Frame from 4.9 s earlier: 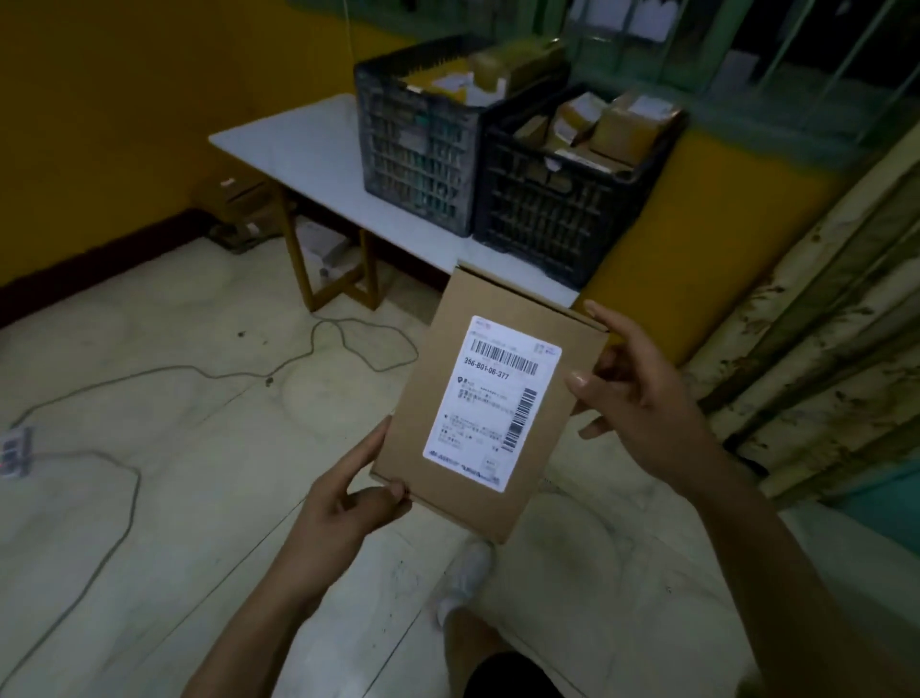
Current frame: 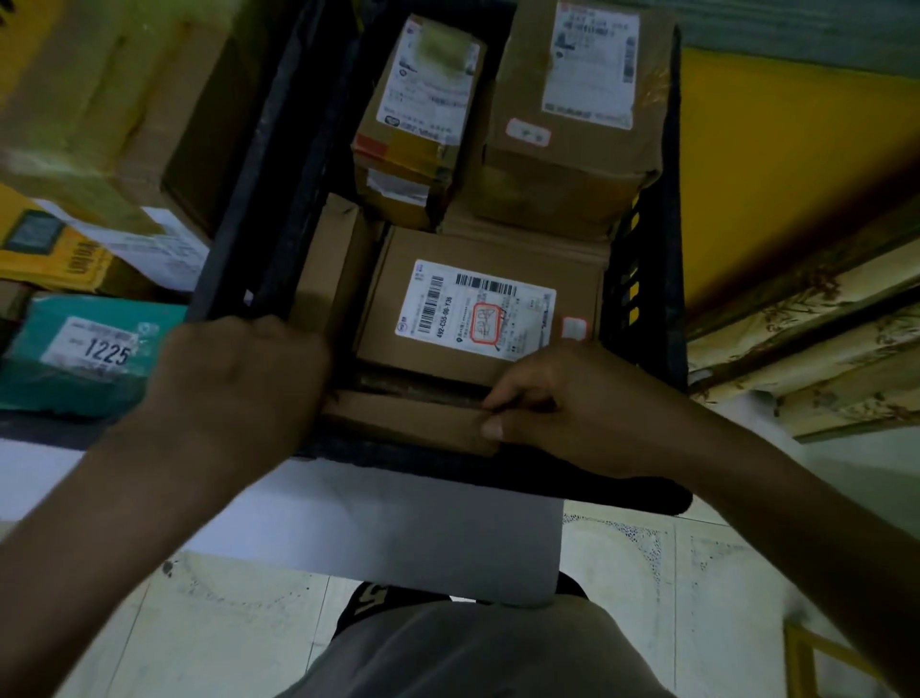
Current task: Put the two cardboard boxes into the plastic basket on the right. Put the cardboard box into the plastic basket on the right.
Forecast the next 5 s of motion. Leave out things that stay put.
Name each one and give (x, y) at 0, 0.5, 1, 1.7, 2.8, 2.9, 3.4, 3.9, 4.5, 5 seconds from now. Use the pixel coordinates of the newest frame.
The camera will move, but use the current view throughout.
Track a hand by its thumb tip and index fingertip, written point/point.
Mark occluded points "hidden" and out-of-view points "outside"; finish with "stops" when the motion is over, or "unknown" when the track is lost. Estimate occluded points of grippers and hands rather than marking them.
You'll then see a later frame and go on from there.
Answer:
flat cardboard box with white label: (410, 422) (342, 426) (340, 451) (340, 451) hidden hidden hidden hidden hidden hidden
right hand: (473, 421)/(463, 422) (455, 426)/(438, 420) (588, 397)/(558, 398) (754, 577)/(751, 556) unknown

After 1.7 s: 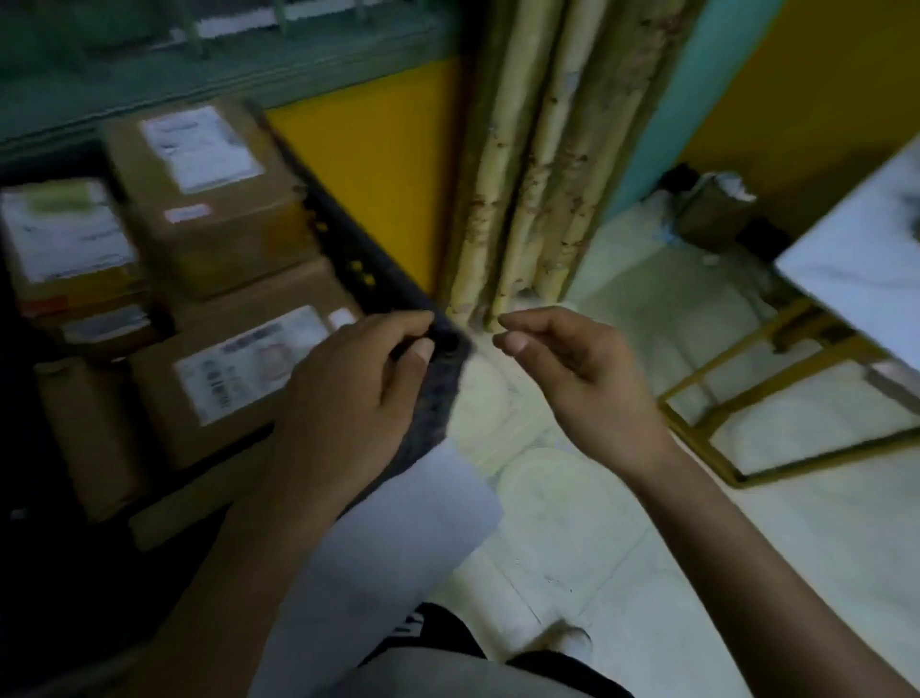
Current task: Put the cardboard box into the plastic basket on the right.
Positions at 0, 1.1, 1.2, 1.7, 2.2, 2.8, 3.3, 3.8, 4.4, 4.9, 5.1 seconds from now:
left hand: (421, 336)/(434, 307) outside outside outside outside outside outside outside outside outside outside
right hand: (504, 334)/(491, 324) outside outside outside outside outside outside outside outside outside outside

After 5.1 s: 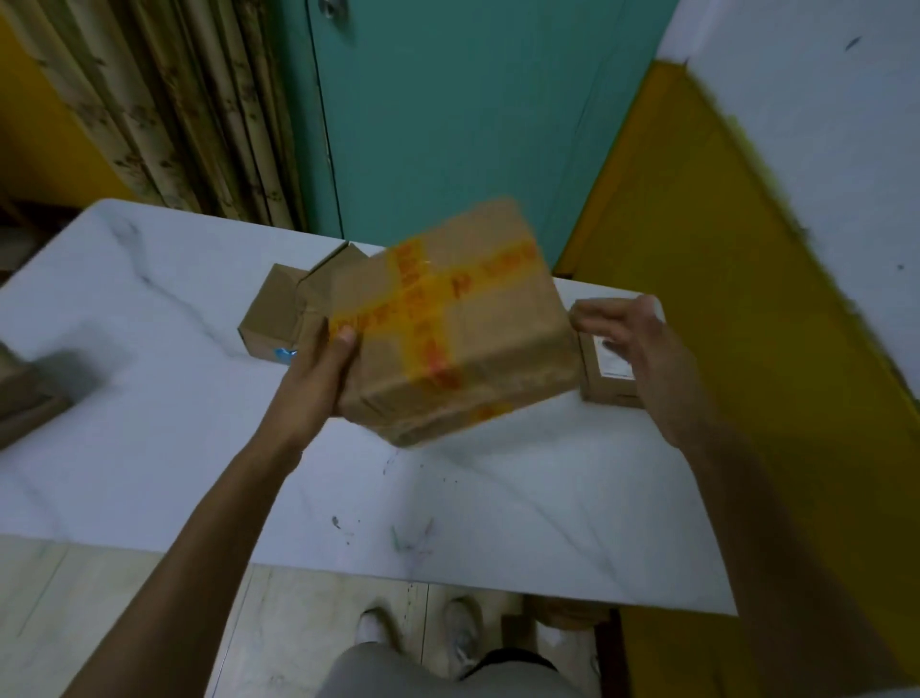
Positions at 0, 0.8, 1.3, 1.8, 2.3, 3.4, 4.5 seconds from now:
cardboard box with yellow and red tape: (453, 324) (511, 325) (463, 348) (263, 418) outside outside outside
left hand: (348, 319)/(350, 307) (440, 419)/(480, 405) (464, 437)/(413, 390) (295, 538)/(261, 491) outside unknown
right hand: (633, 280)/(574, 302) (500, 212)/(507, 188) (456, 239)/(457, 210) (384, 443)/(366, 385) outside outside outside

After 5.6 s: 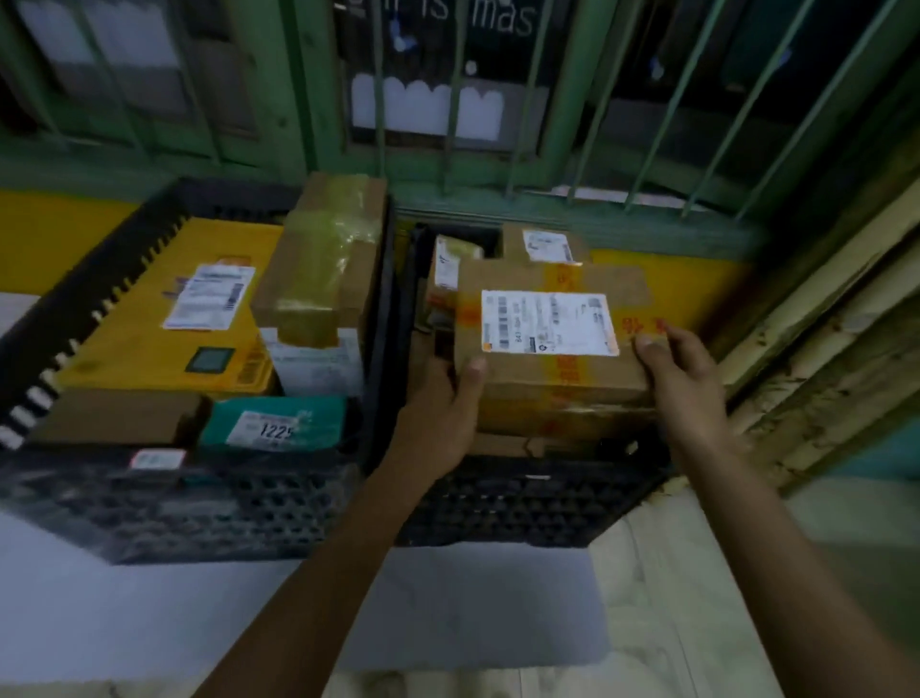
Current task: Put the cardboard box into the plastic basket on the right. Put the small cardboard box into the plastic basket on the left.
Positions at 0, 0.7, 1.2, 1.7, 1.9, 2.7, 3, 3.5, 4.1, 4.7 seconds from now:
cardboard box with yellow and red tape: (553, 345) (547, 325) (716, 456) hidden hidden hidden hidden hidden hidden hidden
left hand: (481, 351)/(474, 352) (502, 334)/(479, 307) outside unknown
right hand: (644, 331)/(652, 314) (652, 329)/(667, 320) outside unknown

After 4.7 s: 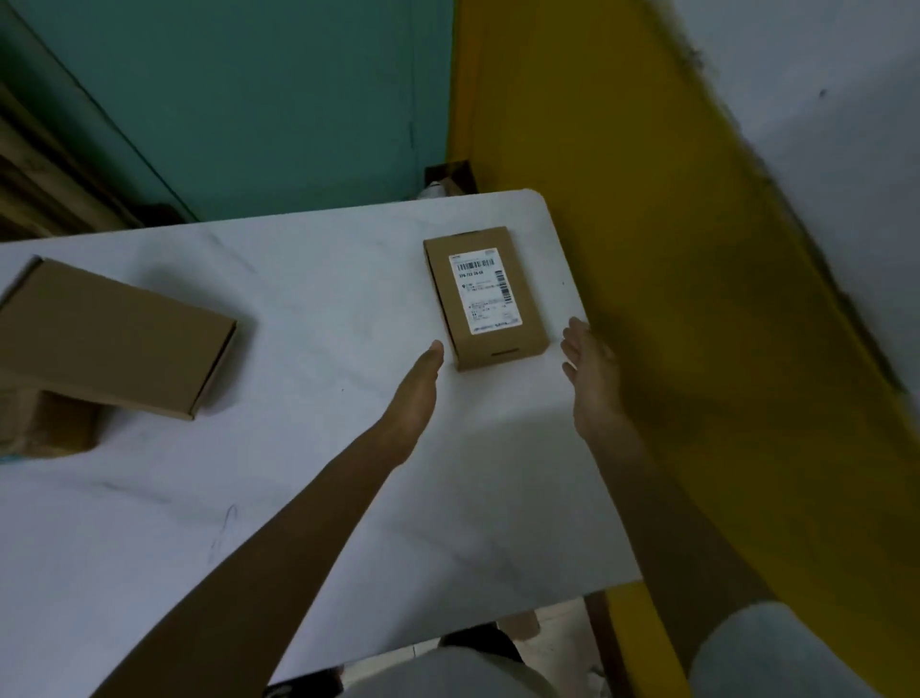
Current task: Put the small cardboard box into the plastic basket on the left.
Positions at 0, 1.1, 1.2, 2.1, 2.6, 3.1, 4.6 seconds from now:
small flat cardboard box with white label: (484, 295) (308, 428) (270, 470) outside outside outside hidden
left hand: (437, 346)/(437, 348) (91, 506)/(136, 473) (14, 571)/(97, 561) outside outside outside unknown
right hand: (575, 328)/(568, 321) (359, 480)/(336, 393) (295, 537)/(269, 468) outside outside outside unknown

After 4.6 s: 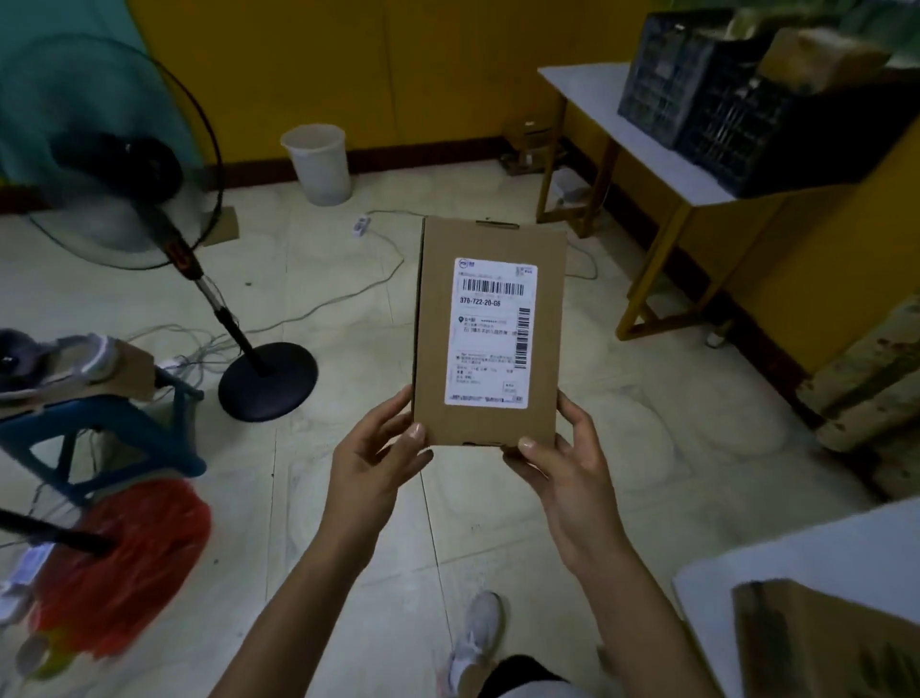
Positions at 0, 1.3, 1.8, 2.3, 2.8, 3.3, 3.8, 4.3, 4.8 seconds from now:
small flat cardboard box with white label: (489, 332) (643, 79) (745, 14) outside outside outside outside (729, 29) (746, 27)
left hand: (423, 427)/(415, 382) (611, 78)/(595, 57) (700, 10)/(700, 11) outside outside outside outside (732, 14)/(745, 10) (724, 40)/(751, 28)
right hand: (518, 439)/(540, 391) (657, 112)/(671, 104) (751, 36)/(785, 35) (840, 7)/(874, 9) (849, 3)/outside outside outside (684, 7)/outside (701, 22)/(715, 26)

